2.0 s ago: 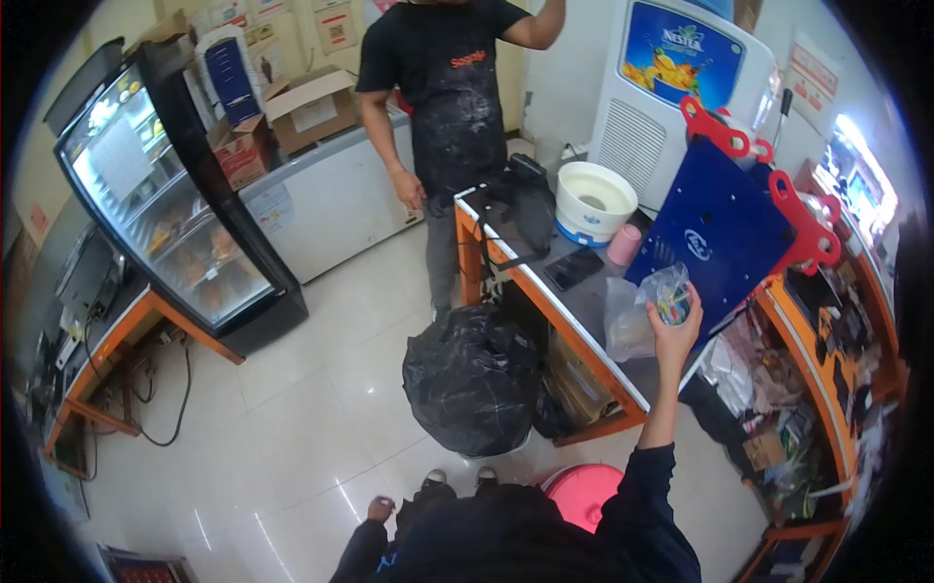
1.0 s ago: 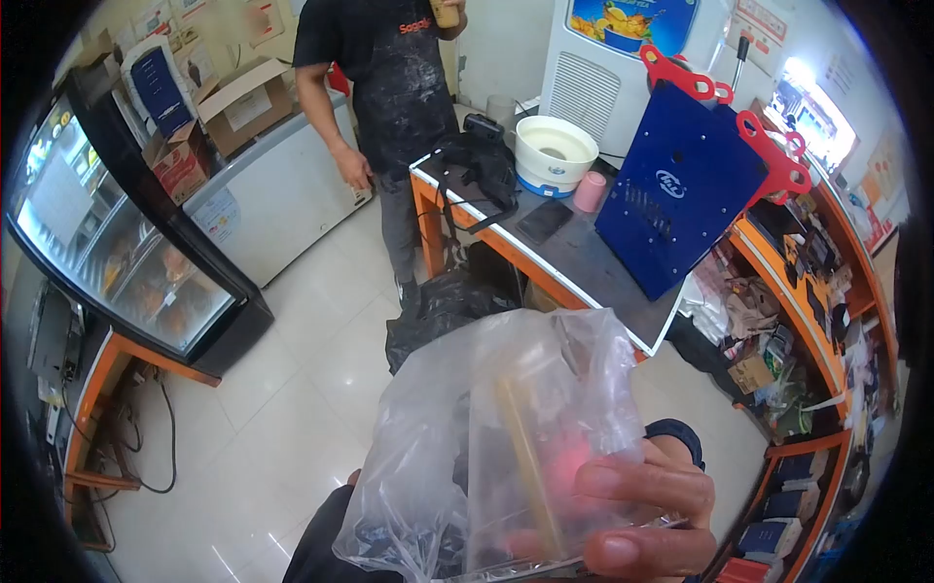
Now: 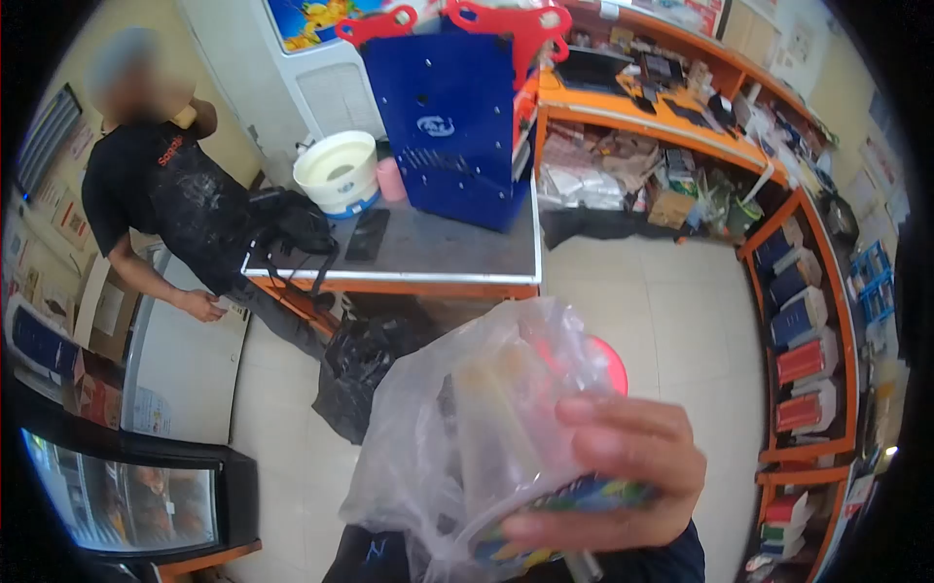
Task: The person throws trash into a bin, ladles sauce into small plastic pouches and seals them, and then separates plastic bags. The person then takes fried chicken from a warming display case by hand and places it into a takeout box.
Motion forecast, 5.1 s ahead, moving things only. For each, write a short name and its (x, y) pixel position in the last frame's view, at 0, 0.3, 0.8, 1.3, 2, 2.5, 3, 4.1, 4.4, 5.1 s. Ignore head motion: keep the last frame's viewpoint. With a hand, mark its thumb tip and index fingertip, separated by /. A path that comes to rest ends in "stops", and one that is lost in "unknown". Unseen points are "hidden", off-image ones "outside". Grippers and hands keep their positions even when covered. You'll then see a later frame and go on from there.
plastic drink cup in a clear bag: (496, 445) (597, 359) (568, 330) (359, 402) (421, 434) hidden hidden hidden hidden hidden
black trash bag: (362, 367) (362, 367) (387, 383) (377, 393) (368, 403) (425, 398) (425, 398) hidden hidden hidden
left hand: (409, 451)/(396, 442) (403, 434)/(376, 415) (403, 384)/(395, 381) (447, 436)/(446, 428) (459, 453)/(460, 440) (494, 439)/(493, 422) (737, 441)/(741, 413) (837, 361)/(837, 358) (857, 338)/(859, 334) (855, 300)/(860, 291)
right hand: (518, 493)/(508, 505) (604, 374)/(620, 318) (572, 339)/(588, 297) (379, 412)/(364, 386) (442, 436)/(414, 428) (547, 385)/(556, 381) (741, 513)/(755, 500) (831, 395)/(827, 399) (843, 372)/(843, 369) (859, 301)/(858, 301)

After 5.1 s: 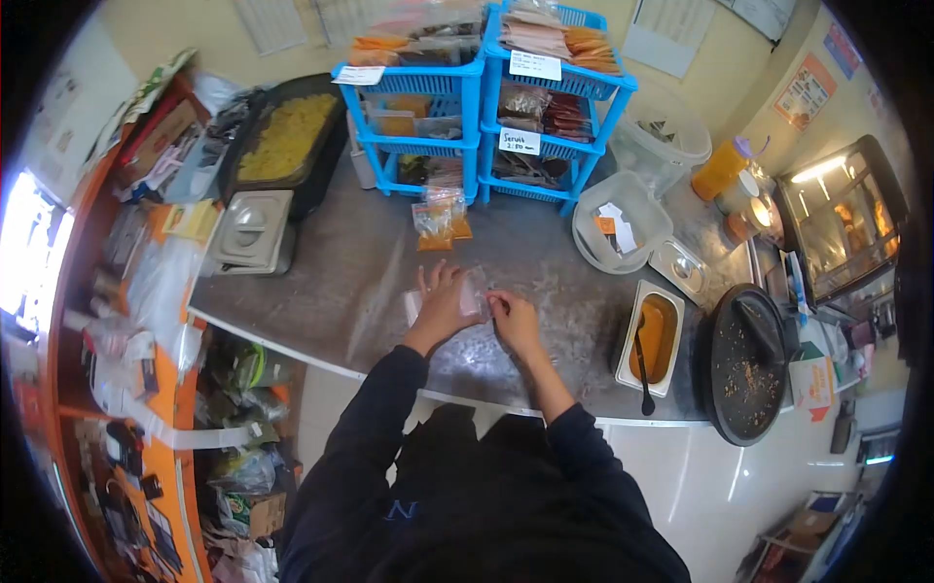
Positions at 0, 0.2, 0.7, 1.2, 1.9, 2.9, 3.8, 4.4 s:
pack of empty plastic pouches: (442, 303) (449, 305) (459, 303) (477, 303) (454, 298) stops
small clear zip pouch: hidden hidden hidden hidden (558, 306) (587, 301) (565, 351) (609, 384)
left hand: (481, 322)/(467, 267) (483, 320)/(477, 274) (481, 323)/(477, 268) (498, 329)/(498, 273) (553, 316)/(554, 318) (573, 340)/(579, 323) (557, 342)/(548, 331) (594, 417)/(615, 396)
right hand: (494, 298)/(492, 294) (490, 300)/(492, 297) (498, 294)/(500, 289) (519, 298)/(523, 293) (556, 334)/(571, 310) (590, 332)/(602, 315) (584, 348)/(591, 324) (599, 399)/(632, 360)

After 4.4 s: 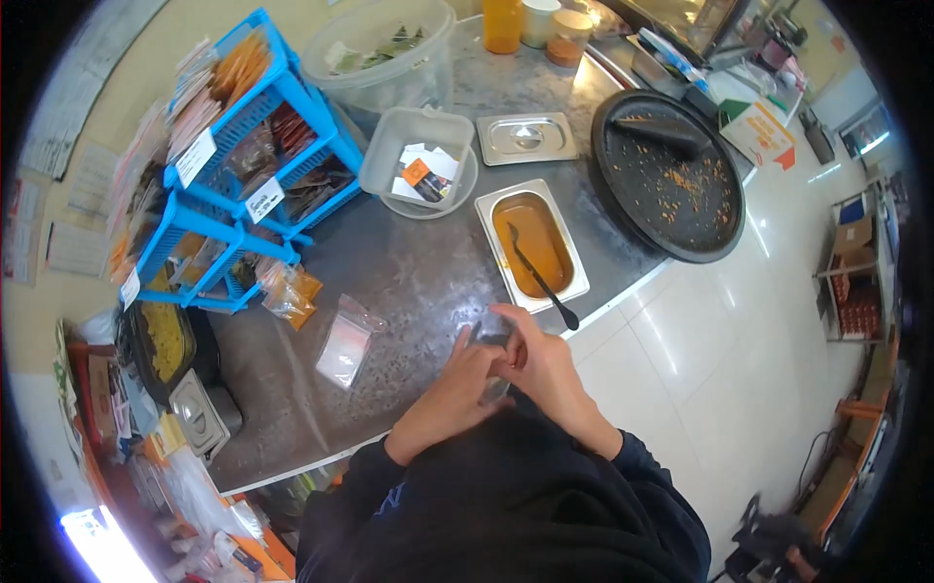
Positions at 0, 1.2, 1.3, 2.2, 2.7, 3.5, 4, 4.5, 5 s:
small clear zip pouch: (493, 350) (446, 295) (451, 282) (505, 240) (518, 230) (541, 243) (529, 265) (457, 304) (395, 420)
black ladle: (540, 277) (560, 255) (561, 254) (592, 260) (590, 293) hidden hidden (511, 270) (511, 270)
left hand: (505, 386)/(508, 357) (459, 310)/(446, 277) (460, 298)/(447, 262) (520, 256)/(506, 216) (523, 252)/(514, 218) (541, 263)/(524, 216) (511, 286)/(483, 269) (449, 290)/(437, 278) (355, 414)/(356, 404)
right hand: (496, 369)/(496, 313) (620, 280)/(606, 275) (622, 282)/(609, 276) (665, 295)/(650, 289) (616, 340)/(611, 336) (560, 252)/(593, 229) (553, 265)/(567, 248) (489, 324)/(490, 310) (442, 423)/(434, 408)

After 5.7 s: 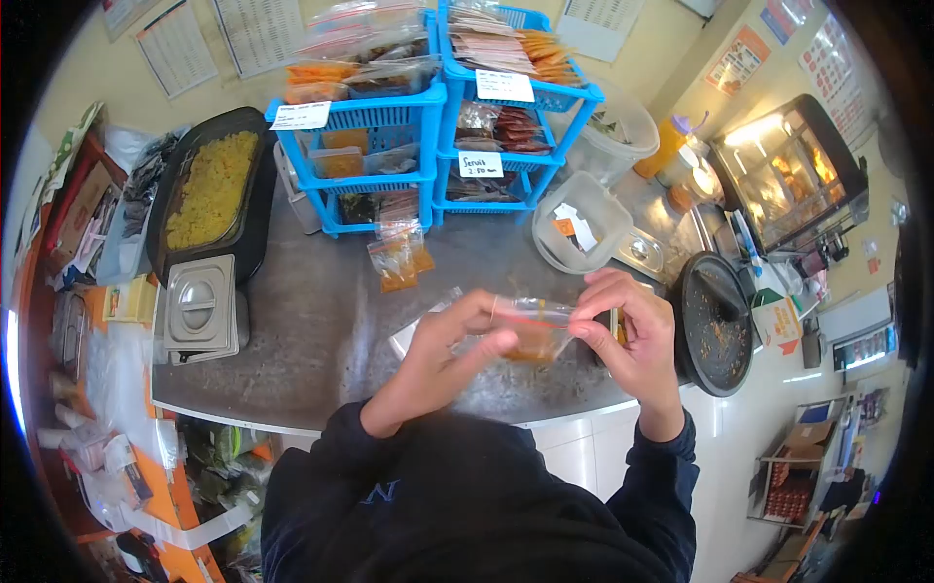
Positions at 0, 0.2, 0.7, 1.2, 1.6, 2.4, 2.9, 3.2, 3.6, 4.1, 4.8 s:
small clear zip pouch: (531, 331) (501, 310) (469, 331) (379, 318) (400, 275) (406, 263) (413, 266) (398, 266) (341, 281) (236, 135) (342, 88)
bunch of filled sauce pouches: (400, 259) (400, 259) (400, 259) (400, 259) (400, 259) (405, 256) (415, 262) (406, 269) (362, 288) (252, 131) (354, 88)
left hand: (516, 338)/(521, 312) (477, 319)/(479, 305) (453, 333)/(454, 327) (370, 325)/(370, 316) (368, 264)/(363, 255) (402, 258)/(399, 258) (400, 248)/(395, 247) (395, 278)/(390, 272) (339, 270)/(336, 263) (227, 134)/(233, 133) (335, 70)/(342, 71)
right hand: (569, 331)/(579, 317) (540, 312)/(548, 294) (463, 330)/(462, 313) (459, 307)/(458, 292) (416, 289)/(415, 281) (418, 258)/(408, 248) (427, 273)/(418, 263) (415, 273)/(406, 266) (345, 263)/(342, 253) (396, 120)/(408, 111) (328, 135)/(332, 137)

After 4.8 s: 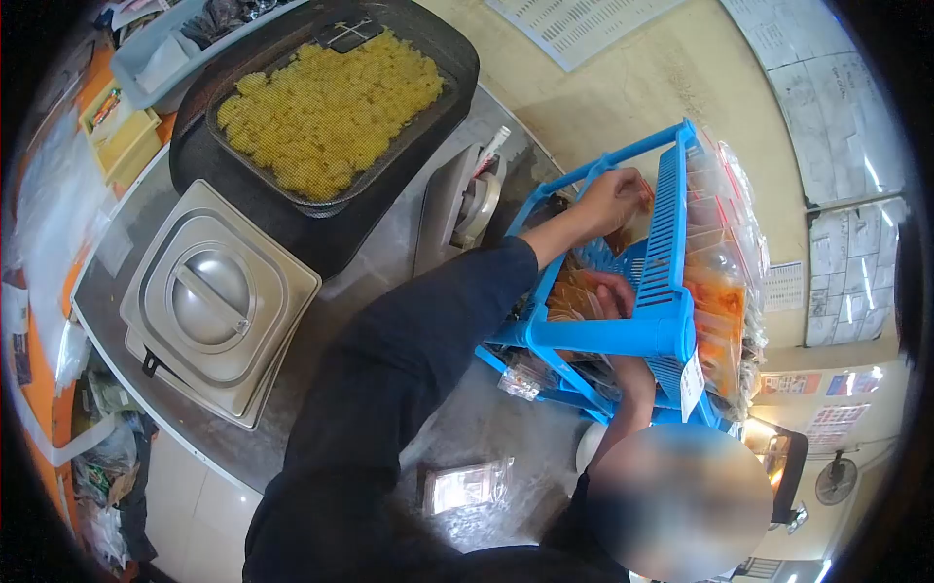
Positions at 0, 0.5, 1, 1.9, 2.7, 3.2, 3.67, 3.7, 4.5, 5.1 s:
small clear zip pouch: (630, 216) (609, 241) hidden hidden hidden hidden hidden hidden hidden hidden
small clear zip pouch: hidden hidden hidden hidden (571, 565) outside outside outside outside outside
bunch of filled sauce pouches: (629, 219) (608, 244) hidden hidden hidden hidden hidden hidden hidden hidden
left hand: (651, 197)/(648, 199) (606, 227)/(611, 217) (540, 248)/(537, 225) (497, 522)/(522, 499) (556, 575)/(550, 569) outside outside outside outside outside
right hand: (599, 288)/(588, 279) (612, 287)/(610, 269) (602, 435)/(611, 435) (495, 503)/(502, 501) outside/(566, 578) outside outside outside outside outside

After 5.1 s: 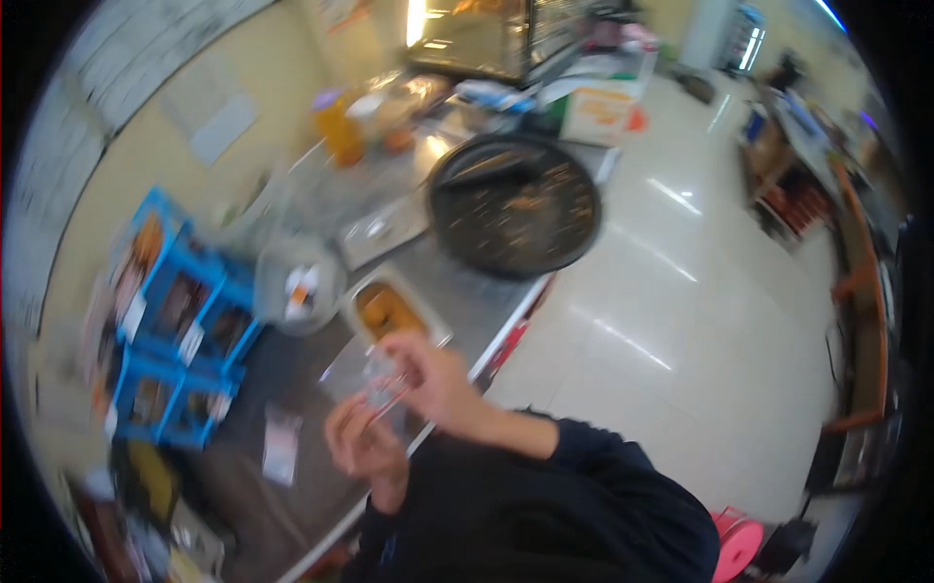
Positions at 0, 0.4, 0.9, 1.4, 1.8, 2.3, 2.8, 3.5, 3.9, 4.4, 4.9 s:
small clear zip pouch: (362, 382) (389, 447) (364, 444) (340, 412) (326, 358) (345, 324) (345, 319) (338, 314) (341, 314) (353, 320) (285, 409)
black ladle: (379, 315) (379, 315) (379, 315) (394, 317) (414, 314) (412, 299) (378, 301) (380, 299) (336, 325) stops
left hand: (372, 404)/(372, 403) (426, 463)/(385, 415) (390, 458)/(353, 409) (357, 423)/(329, 389) (343, 363)/(313, 337) (358, 330)/(332, 307) (364, 323)/(336, 300) (357, 318)/(328, 297) (363, 319)/(331, 292) (346, 344)/(316, 312) (274, 414)/(261, 412)
right hand: (387, 384)/(386, 348) (388, 445)/(360, 394) (426, 401)/(444, 358) (431, 312)/(423, 314) (474, 304)/(457, 311) (487, 289)/(468, 297) (456, 299)/(440, 308) (464, 295)/(448, 302) (396, 323)/(437, 264) (369, 317)/(379, 296) (304, 400)/(302, 381)

